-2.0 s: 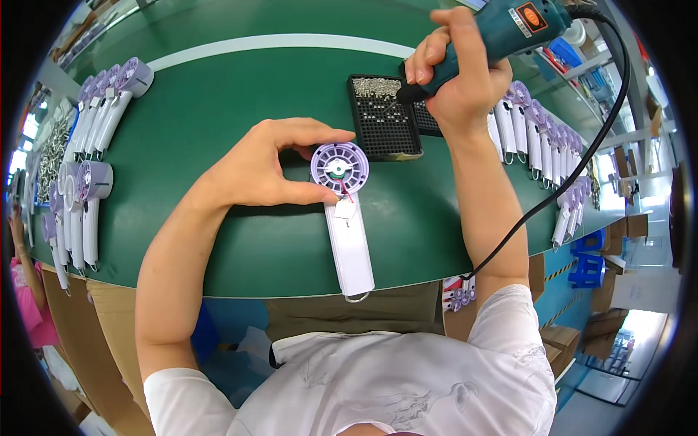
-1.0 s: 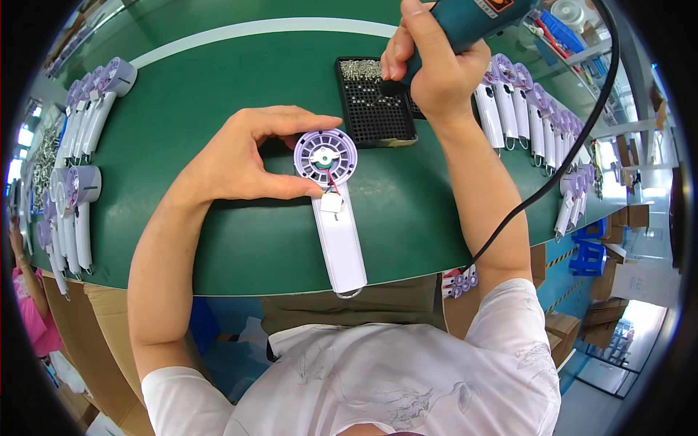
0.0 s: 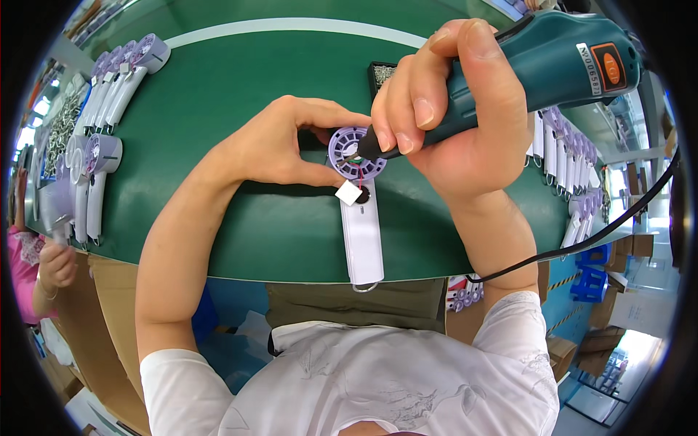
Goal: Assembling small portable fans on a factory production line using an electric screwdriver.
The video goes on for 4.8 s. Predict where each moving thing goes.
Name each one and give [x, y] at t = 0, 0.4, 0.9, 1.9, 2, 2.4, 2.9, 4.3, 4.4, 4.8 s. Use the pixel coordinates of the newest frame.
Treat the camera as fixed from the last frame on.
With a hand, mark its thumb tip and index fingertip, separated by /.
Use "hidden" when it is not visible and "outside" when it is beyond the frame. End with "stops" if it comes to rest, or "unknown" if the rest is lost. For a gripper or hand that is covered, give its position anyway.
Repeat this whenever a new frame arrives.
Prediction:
teal electric screwdriver: [518, 74] [500, 70] [392, 38] [553, 88] [551, 88] [548, 84] [535, 70] [526, 91] [515, 84] [445, 28]
left hand: [336, 183]/[369, 129] [338, 183]/[369, 131] [337, 175]/[357, 114] [325, 181]/[358, 124] [323, 181]/[359, 124] [322, 182]/[359, 123] [322, 181]/[359, 123] [347, 182]/[365, 131] [348, 181]/[365, 131] [350, 182]/[359, 133]
right hand: [487, 42]/[410, 31] [450, 47]/[404, 46] [292, 92]/[307, 105] [539, 59]/[525, 57] [536, 59]/[523, 57] [529, 57]/[517, 57] [506, 48]/[498, 54] [476, 47]/[447, 40] [457, 43]/[430, 35] [353, 38]/[357, 56]

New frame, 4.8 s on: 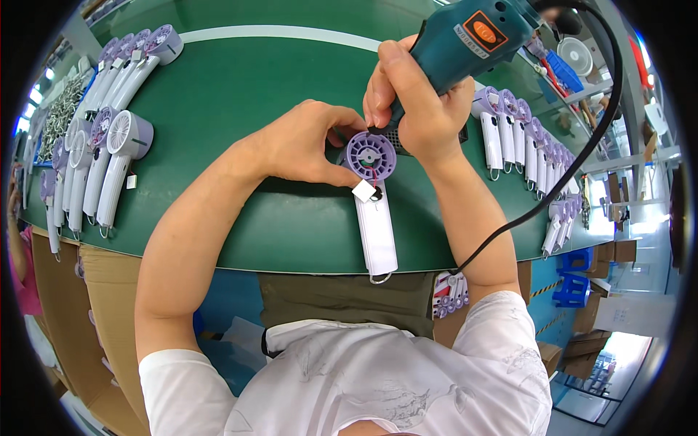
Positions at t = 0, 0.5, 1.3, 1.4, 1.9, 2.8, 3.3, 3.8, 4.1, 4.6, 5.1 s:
teal electric screwdriver: [453, 52] [525, 95] [495, 76] [491, 73] [528, 86] [521, 107] [498, 119] [497, 117] [426, 193] [375, 200] [541, 225]
white and purple handheld fan: [373, 202] [373, 203] [368, 204] [369, 203] [372, 205] [369, 204] [377, 203] [376, 199] [380, 203] [389, 187] [543, 234]
left hand: [355, 181]/[362, 138] [353, 182]/[369, 139] [348, 183]/[365, 139] [349, 183]/[365, 139] [347, 181]/[366, 135] [348, 180]/[377, 134] [360, 185]/[382, 138] [360, 183]/[380, 136] [359, 181]/[370, 136] [350, 171]/[370, 128] [358, 155]/[368, 128]
right hand: [380, 53]/[380, 68] [510, 65]/[485, 57] [469, 48]/[457, 55] [464, 47]/[451, 57] [496, 49]/[472, 49] [484, 85]/[460, 82] [447, 105]/[444, 117] [458, 118]/[442, 101] [409, 218]/[427, 188] [396, 232]/[411, 221] [532, 245]/[538, 247]

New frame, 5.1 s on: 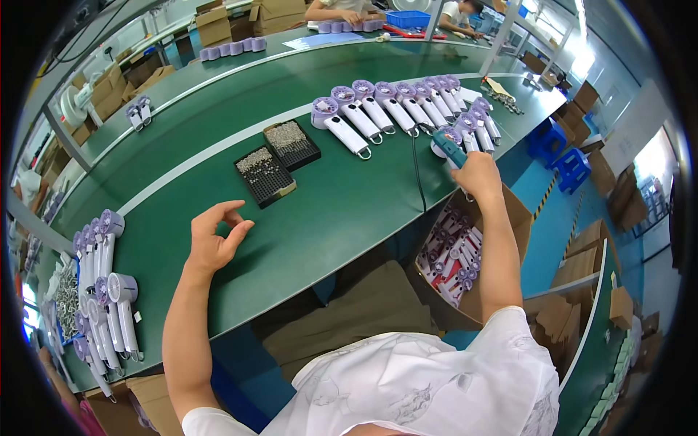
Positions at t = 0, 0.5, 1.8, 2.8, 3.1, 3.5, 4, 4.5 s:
teal electric screwdriver: [452, 150] [457, 141] [249, 176] [258, 161] [269, 96] [299, 97] [289, 99] [280, 102]
white and purple handheld fan: [124, 311] [124, 311] [205, 192] [213, 205] [225, 207] [230, 211] stops
left hand: [248, 223]/[241, 203] [222, 254]/[212, 247] [186, 188]/[203, 188] [221, 199]/[231, 209] [231, 203]/[238, 217] [237, 206]/[242, 220] stops
right hand: [457, 172]/[466, 168] [454, 152]/[467, 149] [228, 214]/[237, 212] [236, 145]/[244, 176] [292, 58]/[245, 90] [321, 72]/[271, 84] unknown

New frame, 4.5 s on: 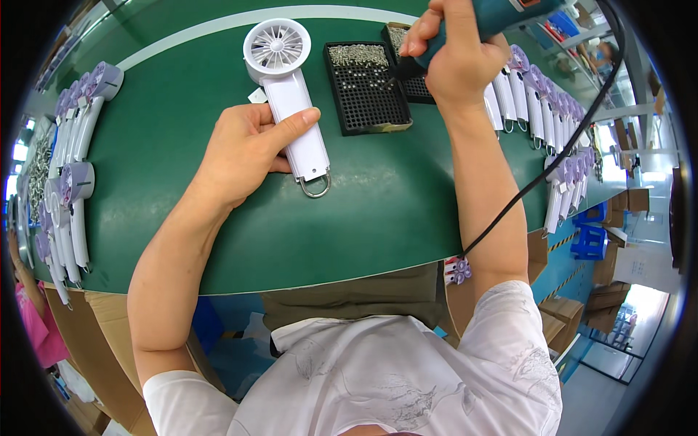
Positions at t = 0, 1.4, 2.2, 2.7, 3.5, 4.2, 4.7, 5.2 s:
teal electric screwdriver: [480, 20] [481, 167] [507, 123] [344, 79] [340, 72] [337, 88] [345, 87] [498, 67]
white and purple handheld fan: [289, 98] [288, 99] [287, 101] [254, 174] [278, 188] [259, 184] [260, 186] [313, 198]
left hand: [316, 113]/[306, 128] [320, 110]/[312, 128] [316, 110]/[301, 125] [238, 204]/[228, 194] [267, 169]/[285, 89] [258, 163]/[272, 92] [262, 166]/[271, 93] [298, 181]/[307, 113]
right hand: outside/[434, 3] [523, 178]/[397, 115] [470, 109]/[409, 71] [299, 113]/[314, 115] [307, 120]/[324, 115] [291, 126]/[327, 129] [312, 117]/[357, 129] [597, 60]/outside

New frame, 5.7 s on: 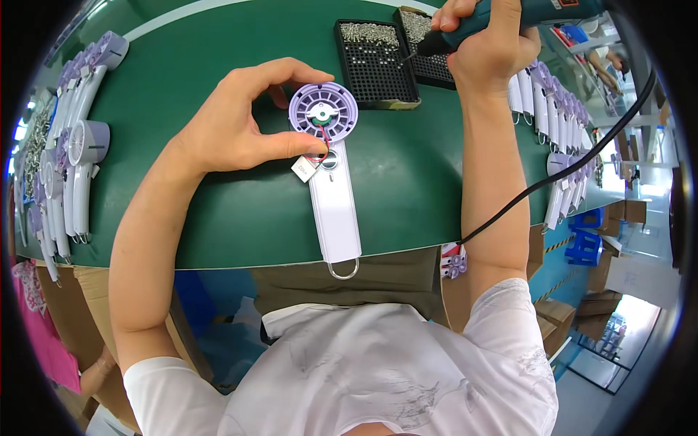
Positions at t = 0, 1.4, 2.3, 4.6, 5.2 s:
teal electric screwdriver: [507, 15] [525, 20] [501, 27] [514, 13] [534, 25]
right hand: outside outside [604, 37]/outside outside outside/[501, 1]

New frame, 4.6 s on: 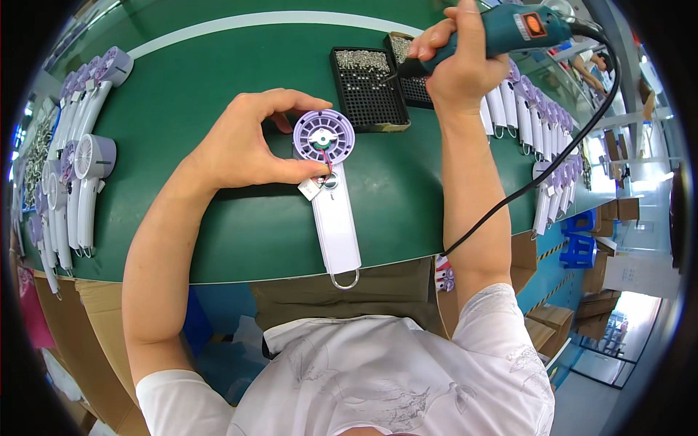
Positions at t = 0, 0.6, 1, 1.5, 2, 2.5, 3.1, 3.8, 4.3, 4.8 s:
teal electric screwdriver: [493, 35] [513, 43] [512, 43] [507, 40] [533, 76] [499, 74] [499, 70] [404, 14] [456, 8] [502, 41]
white and purple handheld fan: [329, 190] [327, 190] [329, 190] [328, 189] [342, 200] [342, 200] [343, 201] [343, 202] [336, 199] [335, 201]
left hand: [312, 171]/[322, 110] [310, 173]/[322, 109] [311, 173]/[322, 109] [312, 172]/[321, 111] [325, 184]/[331, 121] [325, 184]/[329, 123] [328, 184]/[329, 124] [331, 189]/[324, 129] [324, 184]/[318, 126] [319, 184]/[322, 127]
right hand: outside/[452, 10] [499, 12]/[482, 22] [496, 11]/[479, 23] [489, 10]/[475, 23] [567, 45]/[519, 22] [506, 31]/[433, 16] [494, 30]/[426, 15] [310, 33]/[317, 51] [390, 3]/[354, 7] [481, 9]/[460, 14]

